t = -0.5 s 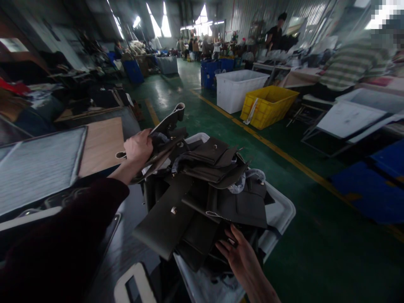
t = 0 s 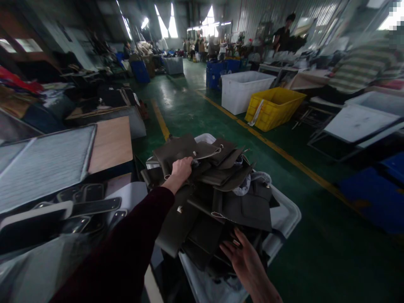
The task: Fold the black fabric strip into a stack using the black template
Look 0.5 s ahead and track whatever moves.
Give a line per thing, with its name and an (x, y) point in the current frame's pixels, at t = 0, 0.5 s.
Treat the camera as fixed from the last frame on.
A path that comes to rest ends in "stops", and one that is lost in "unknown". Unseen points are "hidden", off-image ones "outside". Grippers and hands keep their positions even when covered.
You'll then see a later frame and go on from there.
dark olive leather bag panel with metal clasp: (183, 152) (200, 146)

